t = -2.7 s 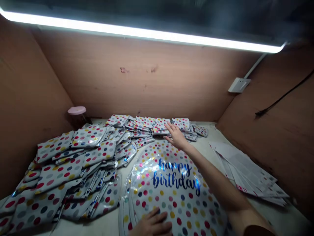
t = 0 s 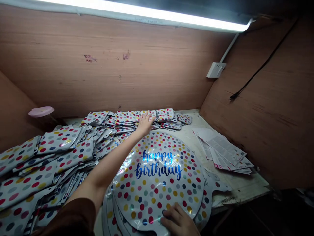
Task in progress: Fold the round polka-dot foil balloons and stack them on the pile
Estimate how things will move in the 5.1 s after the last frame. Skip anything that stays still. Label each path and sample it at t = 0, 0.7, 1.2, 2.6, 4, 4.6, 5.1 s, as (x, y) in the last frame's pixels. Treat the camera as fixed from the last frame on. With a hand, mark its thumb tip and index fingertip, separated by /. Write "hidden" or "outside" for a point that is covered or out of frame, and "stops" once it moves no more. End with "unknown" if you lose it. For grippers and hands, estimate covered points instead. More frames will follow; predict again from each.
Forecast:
polka-dot foil birthday balloon: (158, 178) (151, 152) (152, 150) (156, 175) (152, 170) (155, 171) (156, 174)
left hand: (153, 128)/(156, 120) outside/(160, 223) (146, 170)/(143, 154) (122, 176)/(119, 170) (155, 185)/(164, 176) unknown

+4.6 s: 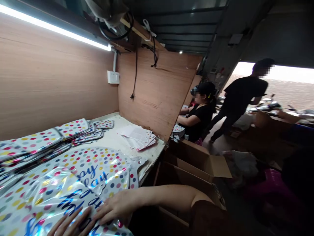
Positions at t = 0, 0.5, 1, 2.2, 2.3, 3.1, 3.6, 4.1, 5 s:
polka-dot foil birthday balloon: (71, 203) (74, 205) (72, 206) (67, 209) (64, 210) (67, 225) (79, 213) hidden hidden
polka-dot foil birthday balloon: (86, 172) (86, 172) (86, 172) (86, 172) (86, 172) (86, 172) (86, 172) (86, 172) (75, 202)
right hand: (114, 211)/(105, 221) (91, 203)/(94, 212) (89, 195)/(91, 200) (94, 208)/(75, 215) (93, 209)/(77, 217) (69, 225)/(60, 214) (75, 219)/(74, 202) (109, 235)/(92, 227) (88, 223)/(97, 209)

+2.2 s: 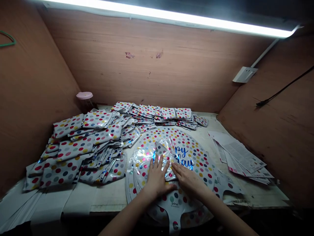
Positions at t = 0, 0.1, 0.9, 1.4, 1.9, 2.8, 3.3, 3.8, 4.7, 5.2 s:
polka-dot foil birthday balloon: (165, 161) (165, 160) (164, 170) (169, 169) (101, 118) (104, 117) stops
polka-dot foil birthday balloon: (181, 161) (181, 161) (181, 161) (181, 161) (181, 161) (172, 162) (172, 159) (161, 143) (171, 146) (170, 139)
left hand: (176, 187)/(169, 161) (171, 189)/(169, 162) (162, 168)/(160, 165) (164, 171)/(163, 168) (93, 114)/(91, 115) (169, 204)/(171, 200) (173, 209)/(170, 199) (164, 189)/(164, 179) (161, 163)/(163, 151) (140, 144)/(143, 144)
right hand: (180, 178)/(170, 169) (181, 178)/(171, 171) (167, 172)/(165, 161) (169, 172)/(170, 161) (181, 206)/(177, 189) (181, 186)/(187, 183) (182, 184)/(185, 184) (175, 134)/(175, 136) (198, 164)/(192, 157) (203, 154)/(200, 153)

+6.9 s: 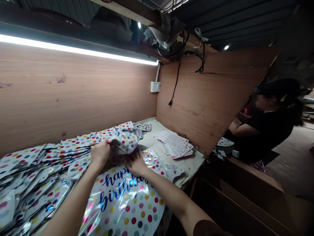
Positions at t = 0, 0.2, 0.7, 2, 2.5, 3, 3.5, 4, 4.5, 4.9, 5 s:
polka-dot foil birthday balloon: (115, 144) (99, 106) (128, 233) outside (110, 203) (113, 199) (109, 198) (125, 222) (130, 223) (118, 215) (118, 215)
left hand: (106, 143)/(106, 143) (68, 132)/(70, 125) outside/(129, 223) outside (100, 218)/(87, 209) (126, 214)/(122, 197) outside/(115, 199) outside outside/(117, 215) (110, 233)/(105, 213) (108, 232)/(104, 213)
right hand: (124, 166)/(125, 158) (126, 167)/(127, 159) (134, 199)/(142, 190) outside (125, 196)/(128, 200) (112, 193)/(110, 183) (131, 216)/(119, 217) (137, 215)/(132, 212) (138, 223)/(135, 214) (119, 221)/(115, 203) (118, 224)/(113, 205)

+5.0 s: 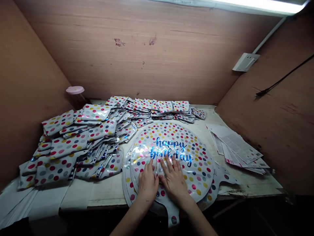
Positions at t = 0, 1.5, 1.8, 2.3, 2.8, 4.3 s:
polka-dot foil birthday balloon: (163, 169) (90, 114) stops
polka-dot foil birthday balloon: (173, 154) (173, 154) (173, 153) (166, 141) (170, 140) (168, 127)
left hand: (155, 174)/(154, 161) (102, 111)/(95, 106) (151, 172)/(156, 161) (158, 234)/(170, 195) (159, 162)/(160, 149) (169, 136)/(170, 126)
right hand: (162, 175)/(161, 160) (181, 210)/(173, 202) (181, 192)/(182, 193) (175, 130)/(174, 133) (181, 162)/(175, 147) unknown

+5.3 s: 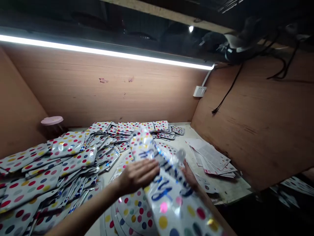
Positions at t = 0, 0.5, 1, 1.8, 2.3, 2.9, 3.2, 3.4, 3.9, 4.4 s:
polka-dot foil birthday balloon: (164, 184) (157, 204) (150, 203) (146, 206) (141, 171) (139, 170) (146, 198) (147, 186) (141, 184) (144, 181)
left hand: (151, 174)/(159, 169) (148, 210)/(157, 194) (143, 207)/(148, 204) (139, 212)/(142, 205) (130, 180)/(129, 169) (142, 200)/(142, 172) (130, 215)/(139, 210) (133, 194)/(135, 196) (134, 183)/(132, 183) (140, 185)/(134, 182)
right hand: (173, 169)/(167, 174) (162, 181)/(164, 182) (163, 206)/(152, 200) (162, 212)/(147, 201) (150, 174)/(149, 173) (154, 188)/(144, 181) outside/(153, 221) (157, 185)/(154, 186) (138, 188)/(136, 175) (145, 184)/(144, 172)

